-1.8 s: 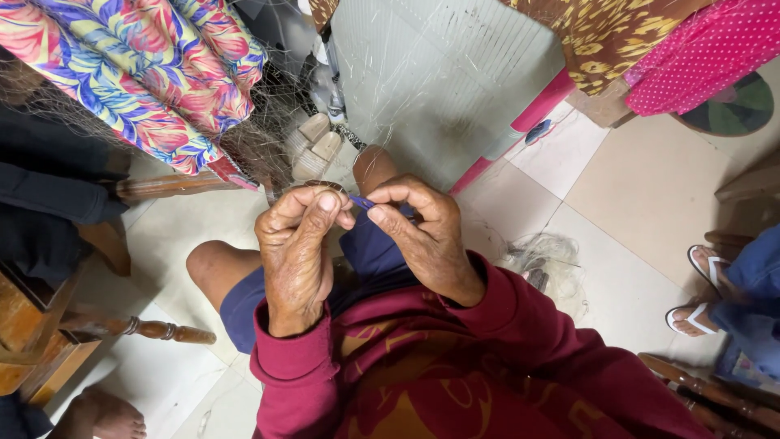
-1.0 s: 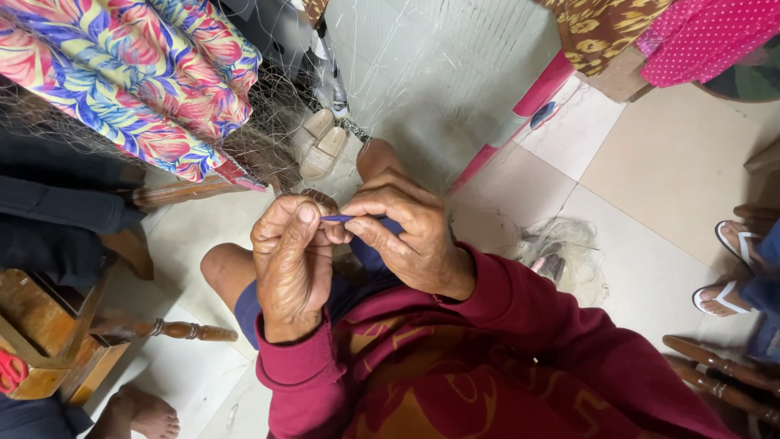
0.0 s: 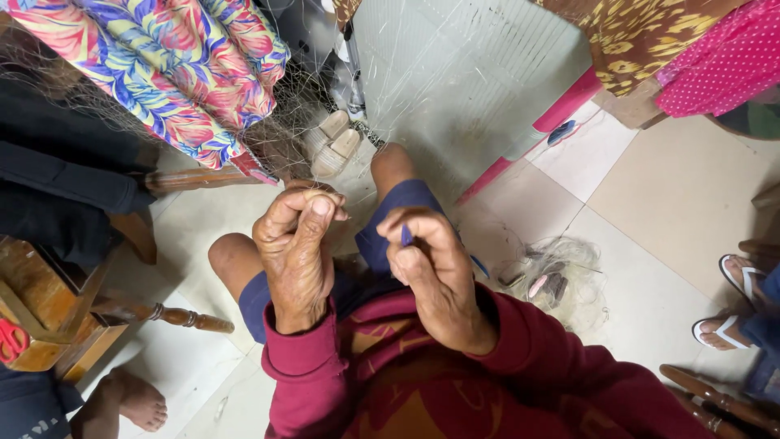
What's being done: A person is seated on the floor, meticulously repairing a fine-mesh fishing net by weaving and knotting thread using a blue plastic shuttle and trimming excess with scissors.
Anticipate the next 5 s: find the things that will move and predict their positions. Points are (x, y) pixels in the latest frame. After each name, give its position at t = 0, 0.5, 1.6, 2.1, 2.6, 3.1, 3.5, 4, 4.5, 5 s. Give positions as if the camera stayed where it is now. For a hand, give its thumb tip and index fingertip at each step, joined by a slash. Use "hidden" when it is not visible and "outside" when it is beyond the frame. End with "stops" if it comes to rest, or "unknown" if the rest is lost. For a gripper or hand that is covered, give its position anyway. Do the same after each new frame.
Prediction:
blue plastic netting shuttle: (406, 237) (405, 264) (368, 284) (372, 294) (372, 309) (411, 192) (387, 204) (391, 196) (387, 226) (420, 199)
fine-mesh fishing net: (319, 128) (317, 126) (350, 115) (356, 113) (367, 111) (349, 118) (348, 115) (349, 110) (333, 117) (335, 116)
left hand: (326, 201)/(331, 204) (325, 201)/(328, 207) (369, 214)/(377, 214) (360, 207)/(358, 218) (351, 215)/(356, 226) (307, 198)/(317, 213) (317, 200)/(323, 216) (305, 207)/(315, 225) (297, 198)/(303, 209) (316, 234)/(325, 243)
right hand: (405, 247)/(389, 237) (380, 263)/(374, 262) (352, 278)/(351, 283) (355, 283)/(355, 291) (363, 299)/(368, 299) (383, 179)/(371, 147) (383, 194)/(364, 182) (368, 197)/(351, 133) (375, 221)/(354, 202) (390, 209)/(370, 174)

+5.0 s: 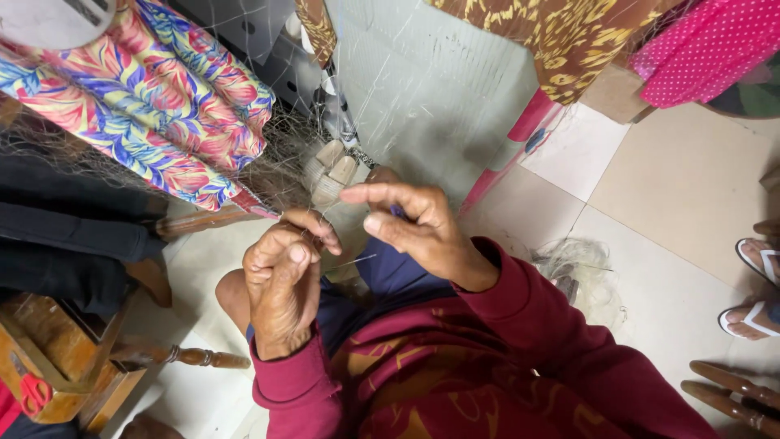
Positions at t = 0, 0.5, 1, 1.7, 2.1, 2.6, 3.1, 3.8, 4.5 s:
blue plastic netting shuttle: (397, 212) (436, 192) (457, 217) (462, 211) (456, 229) (467, 222) (465, 226) (438, 225) (400, 225)
fine-mesh fishing net: (312, 146) (328, 141) (341, 136) (340, 138) (336, 143) (338, 140) (353, 140) (357, 140) (329, 145)
left hand: (304, 252)/(314, 261) (328, 234)/(334, 244) (336, 230)/(345, 240) (337, 209)/(364, 196) (359, 213)/(367, 168) (380, 264)/(386, 216) (409, 241)/(403, 180) (350, 218)/(368, 230) (290, 217)/(311, 233)
right hand: (370, 224)/(349, 194) (406, 190)/(394, 186) (428, 212)/(419, 218) (434, 210)/(428, 219) (425, 222)/(420, 232) (439, 213)/(431, 219) (436, 216)/(428, 221) (407, 221)/(400, 226) (366, 228)/(365, 242)

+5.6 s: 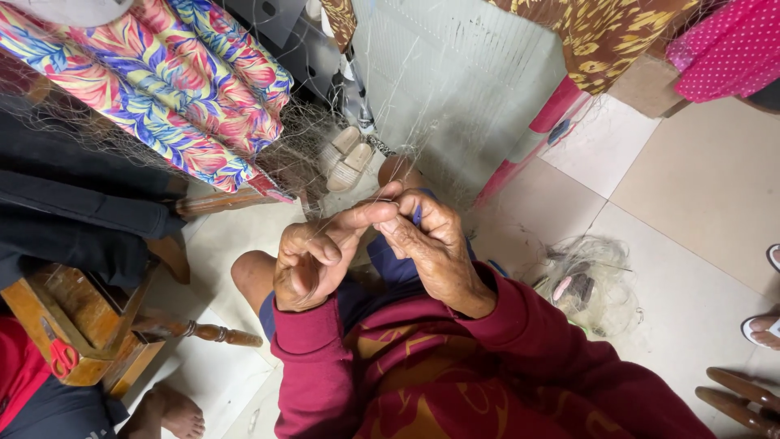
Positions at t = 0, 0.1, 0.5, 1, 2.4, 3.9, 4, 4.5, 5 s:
blue plastic netting shuttle: (417, 215) (422, 216) (440, 246) (432, 240) (387, 268) (400, 279) (398, 276) (416, 241) (424, 231)
fine-mesh fishing net: (327, 134) (327, 134) (336, 133) (335, 135) (334, 134) (318, 139) (323, 139) (327, 138) (311, 143)
left hand: (292, 294)/(337, 265) (305, 294)/(350, 269) (283, 291)/(342, 265) (291, 299)/(347, 272) (300, 298)/(328, 243) (318, 258)/(294, 201) (311, 259)/(291, 207) (296, 265)/(295, 253) (308, 256)/(314, 255)
right hand: (384, 219)/(386, 231) (393, 220)/(391, 231) (414, 254)/(411, 227) (435, 251)/(420, 242) (371, 272)/(357, 245) (411, 284)/(402, 280) (408, 281)/(399, 275) (427, 249)/(419, 242) (423, 236)/(413, 214)

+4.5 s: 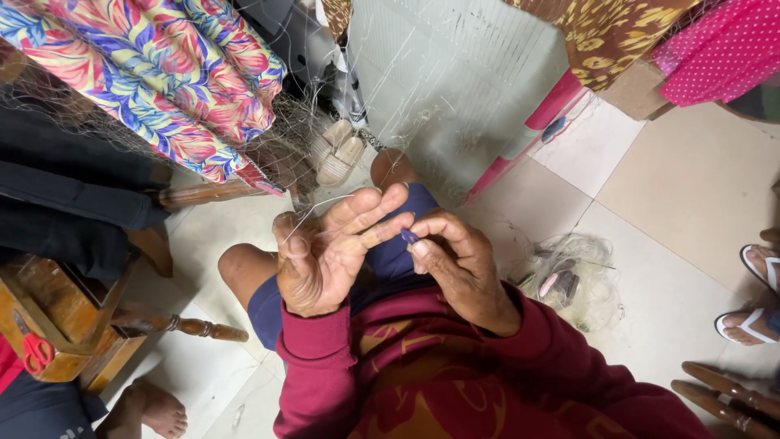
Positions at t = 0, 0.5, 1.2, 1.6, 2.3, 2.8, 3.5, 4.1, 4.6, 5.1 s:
blue plastic netting shuttle: (409, 237) (418, 225) (419, 205) (428, 218) (428, 199) (425, 199) (421, 196) (424, 196) (421, 191) (419, 201)
fine-mesh fishing net: (322, 129) (306, 134) (345, 121) (350, 118) (337, 123) (332, 126) (338, 126) (335, 125) (332, 128) (331, 130)
left hand: (289, 260)/(288, 247) (301, 250)/(308, 248) (349, 270)/(359, 273) (342, 265)/(350, 266) (353, 210)/(358, 202) (359, 209)/(357, 199) (351, 208)/(343, 188) (347, 208)/(340, 193) (348, 209)/(340, 194) (351, 212)/(345, 199)
right hand: (421, 245)/(412, 237) (418, 231)/(407, 209) (386, 213)/(386, 218) (392, 229)/(392, 227) (397, 206)/(395, 207) (391, 201)/(389, 201) (387, 199)/(384, 200) (389, 199)/(386, 201) (396, 196)/(395, 195) (401, 204)/(399, 206)

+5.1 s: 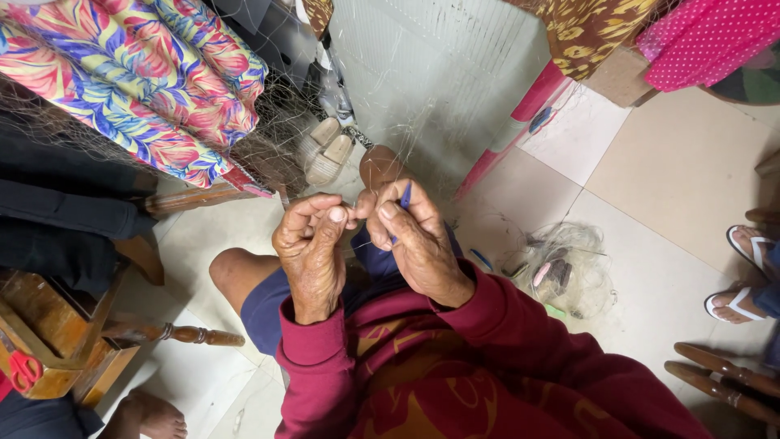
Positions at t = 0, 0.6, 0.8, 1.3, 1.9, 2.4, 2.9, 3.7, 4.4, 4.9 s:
blue plastic netting shuttle: (405, 200) (412, 198) (414, 199) (406, 208) (388, 190) (371, 178) (360, 189) (380, 178) (392, 181) (412, 190)
fine-mesh fishing net: (313, 132) (316, 132) (321, 131) (331, 125) (324, 128) (305, 126) (313, 121) (317, 127) (324, 122) (324, 118)
left hand: (339, 213)/(332, 201) (339, 208)/(348, 208) (358, 213)/(362, 198) (368, 216)/(375, 201) (298, 211)/(313, 215) (259, 227)/(275, 235) (267, 234)/(281, 243) (278, 239)/(293, 251) (303, 271)/(312, 279) (295, 252)/(306, 262)
right hand: (387, 204)/(385, 206) (394, 201)/(392, 203) (394, 200)/(394, 203) (380, 212)/(380, 215) (361, 193)/(358, 194) (348, 182)/(340, 178) (340, 167)/(327, 168) (349, 176)/(350, 178) (373, 196)/(356, 190) (378, 192)/(373, 193)

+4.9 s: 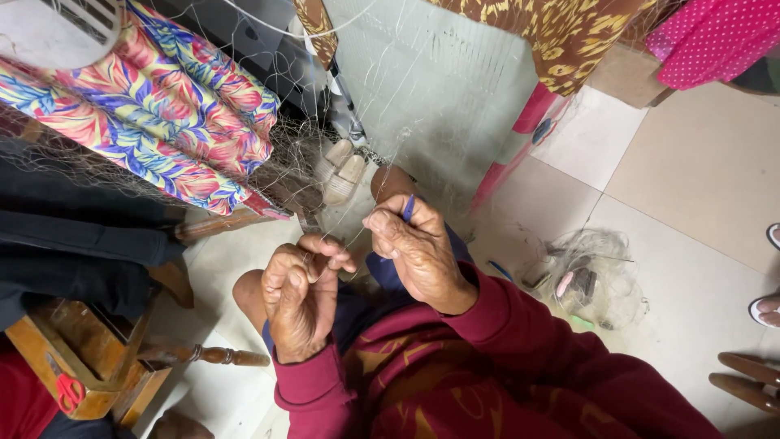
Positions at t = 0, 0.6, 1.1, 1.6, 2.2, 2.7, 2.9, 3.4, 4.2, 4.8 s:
blue plastic netting shuttle: (407, 210) (399, 223) (403, 223) (402, 220) (398, 220) (389, 222) (383, 220) (380, 218) (364, 240) (355, 254)
fine-mesh fishing net: (319, 149) (316, 151) (311, 154) (304, 158) (292, 167) (291, 168) (288, 169) (276, 174) hidden hidden
left hand: (297, 276)/(309, 284) (279, 261)/(291, 268) (293, 257)/(310, 245) (303, 260)/(306, 255) (281, 264)/(286, 263) (276, 268)/(284, 267) (274, 274)/(281, 272) (264, 281)/(271, 280) (300, 228)/(289, 216) (326, 231)/(328, 205)
right hand: (375, 214)/(370, 215) (365, 237)/(366, 233) (369, 237)/(373, 236) (366, 234)/(367, 231) (367, 231)/(367, 227) (358, 230)/(360, 228) (353, 229)/(355, 230) (355, 233)/(349, 220) (381, 247)/(371, 228) (346, 264)/(344, 262)

